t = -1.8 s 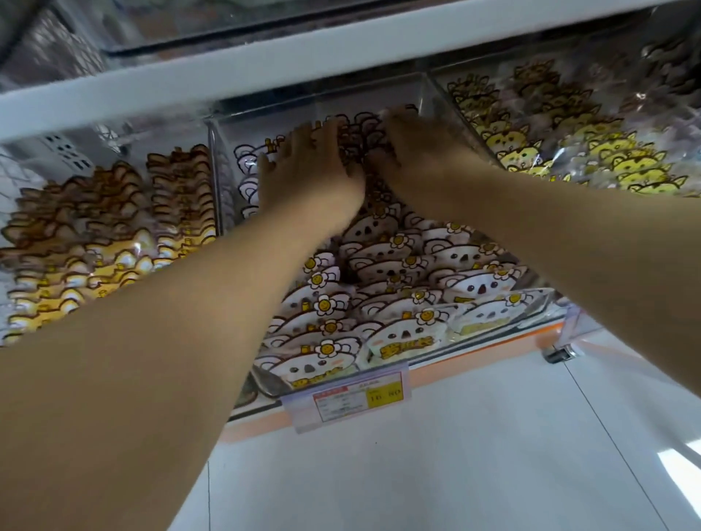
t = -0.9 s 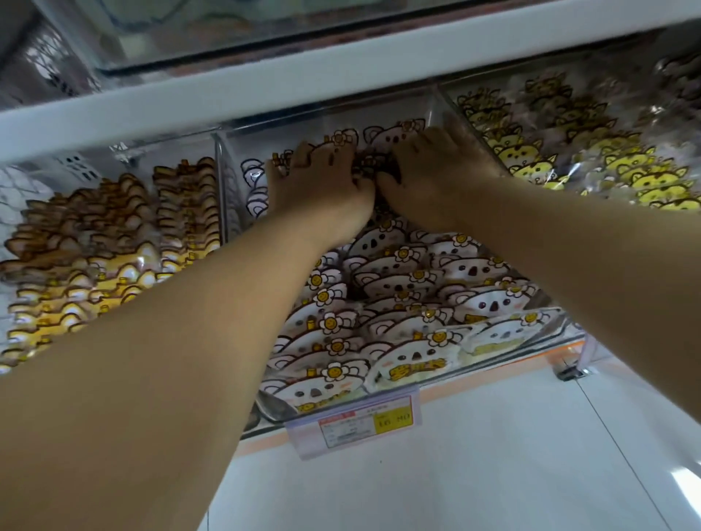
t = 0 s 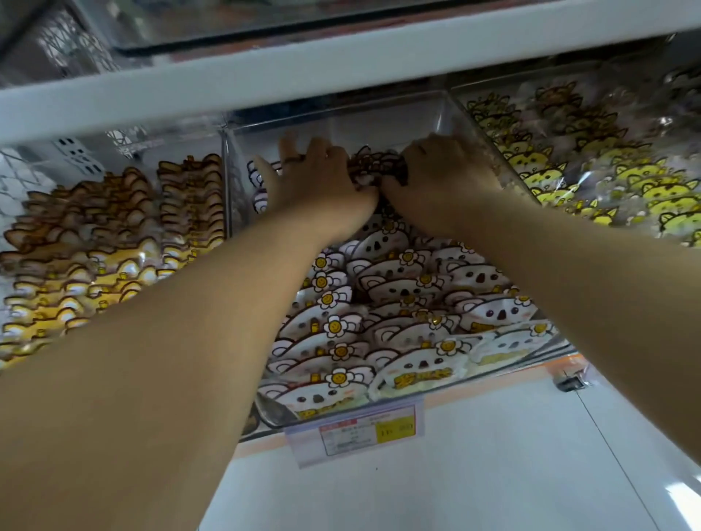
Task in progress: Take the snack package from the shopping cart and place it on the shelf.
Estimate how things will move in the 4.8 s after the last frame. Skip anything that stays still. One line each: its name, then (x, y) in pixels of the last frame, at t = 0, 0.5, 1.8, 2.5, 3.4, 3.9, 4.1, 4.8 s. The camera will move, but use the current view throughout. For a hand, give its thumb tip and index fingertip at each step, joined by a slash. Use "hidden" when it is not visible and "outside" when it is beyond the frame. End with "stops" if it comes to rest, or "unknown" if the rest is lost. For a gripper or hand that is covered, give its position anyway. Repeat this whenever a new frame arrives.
white koala snack packet: (421, 370) (421, 370) (421, 370) (421, 370) (419, 360) (408, 340) (404, 345) (427, 355)
left hand: (368, 188)/(339, 165) (341, 185)/(310, 139) (282, 187)/(267, 209) (329, 233)/(308, 185) (307, 411)/(333, 341) (297, 368)/(320, 379) (291, 372)/(325, 375) (426, 356)/(421, 320)
right hand: (383, 177)/(412, 157) (356, 202)/(371, 152) (337, 206)/(329, 174) (331, 299)/(348, 217) (431, 373)/(413, 342) (420, 364)/(393, 362) (411, 337)/(379, 337) (479, 407)/(482, 349)

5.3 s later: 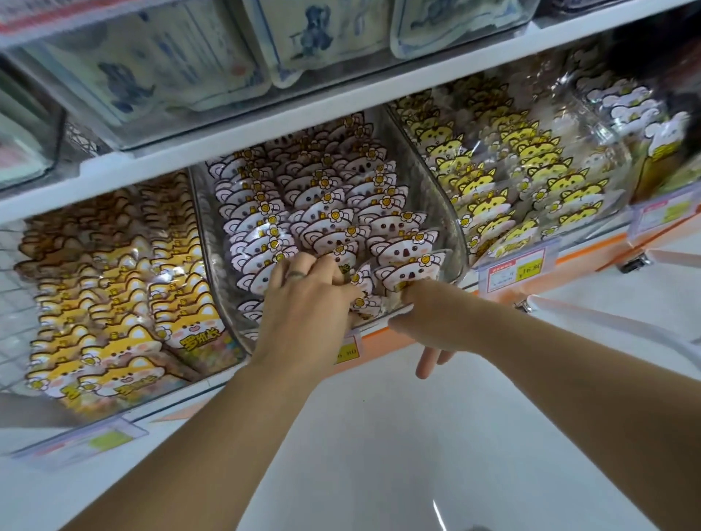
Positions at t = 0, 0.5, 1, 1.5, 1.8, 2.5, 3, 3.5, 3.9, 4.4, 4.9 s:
yellow fox candy packet: (126, 385) (126, 385) (126, 385) (126, 385) (134, 375) (150, 354) (151, 356) (139, 383) (150, 376) (127, 387) (127, 387)
left hand: (341, 328)/(353, 305) (368, 294)/(365, 267) (355, 297)/(358, 273) (296, 389)/(316, 342) (136, 437)/(149, 369) (172, 363)/(144, 289) (181, 366)/(153, 285) (166, 359)/(165, 328) (191, 347)/(186, 321) (149, 306)/(172, 299) (176, 307)/(198, 287)
right hand: (397, 322)/(405, 320) (411, 284)/(410, 257) (405, 301)/(422, 267) (398, 331)/(405, 248) (168, 418)/(151, 361) (218, 352)/(161, 255) (235, 324)/(198, 280) (228, 346)/(180, 269) (225, 329)/(168, 283) (216, 343)/(197, 275) (218, 347)/(192, 282)

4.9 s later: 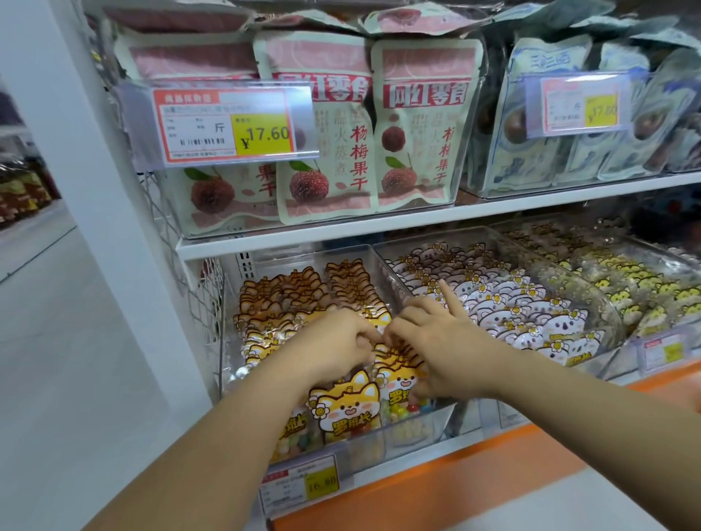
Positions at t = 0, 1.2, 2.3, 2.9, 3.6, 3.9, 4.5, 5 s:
left hand: (372, 357)/(386, 344) (367, 396)/(359, 375) (365, 336)/(369, 314) (343, 296)/(328, 275) (326, 294)/(317, 271) (331, 372)/(315, 333) (293, 407)/(287, 344) (284, 403)/(287, 338)
right hand: (407, 401)/(385, 338) (420, 388)/(392, 344) (396, 367)/(389, 322) (382, 364)/(352, 296) (386, 369)/(362, 296) (330, 400)/(324, 348) (326, 364)/(327, 355) (316, 376)/(313, 359)

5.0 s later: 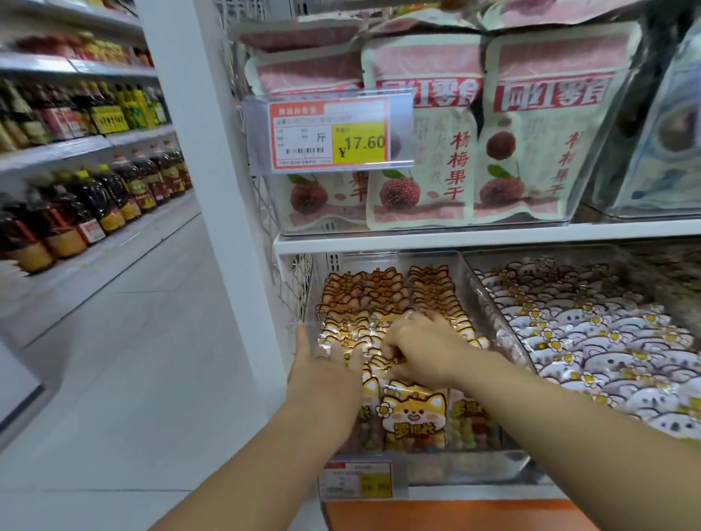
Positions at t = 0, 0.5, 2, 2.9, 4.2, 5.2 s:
yellow fox candy packet: (415, 420) (415, 420) (415, 420) (415, 420) (403, 410) (416, 410)
left hand: (350, 397)/(360, 335) (383, 398)/(372, 305) (362, 389)/(362, 333) (365, 398)/(360, 333) (336, 402)/(357, 374) (395, 422)/(392, 384)
right hand: (383, 377)/(383, 360) (399, 336)/(375, 313) (331, 313)/(324, 308) (342, 307)/(333, 281) (421, 430)/(410, 384) (420, 448)/(434, 465)

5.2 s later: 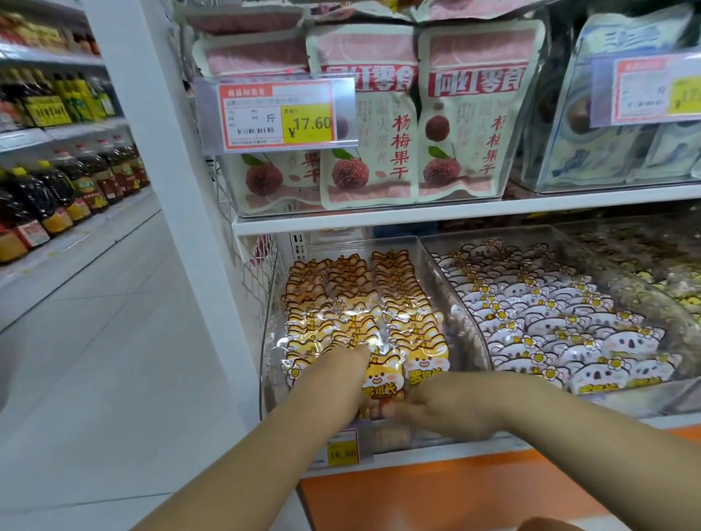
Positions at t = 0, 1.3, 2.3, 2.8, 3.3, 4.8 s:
left hand: (362, 397)/(358, 363) (344, 359)/(335, 316) (331, 385)/(351, 330) (321, 382)/(330, 323) (323, 382)/(325, 326) (365, 396)/(360, 350)
right hand: (383, 415)/(398, 431) (348, 314)/(354, 289) (384, 380)/(363, 338) (338, 316)/(325, 284) (296, 309)/(309, 301) (382, 383)/(368, 331)

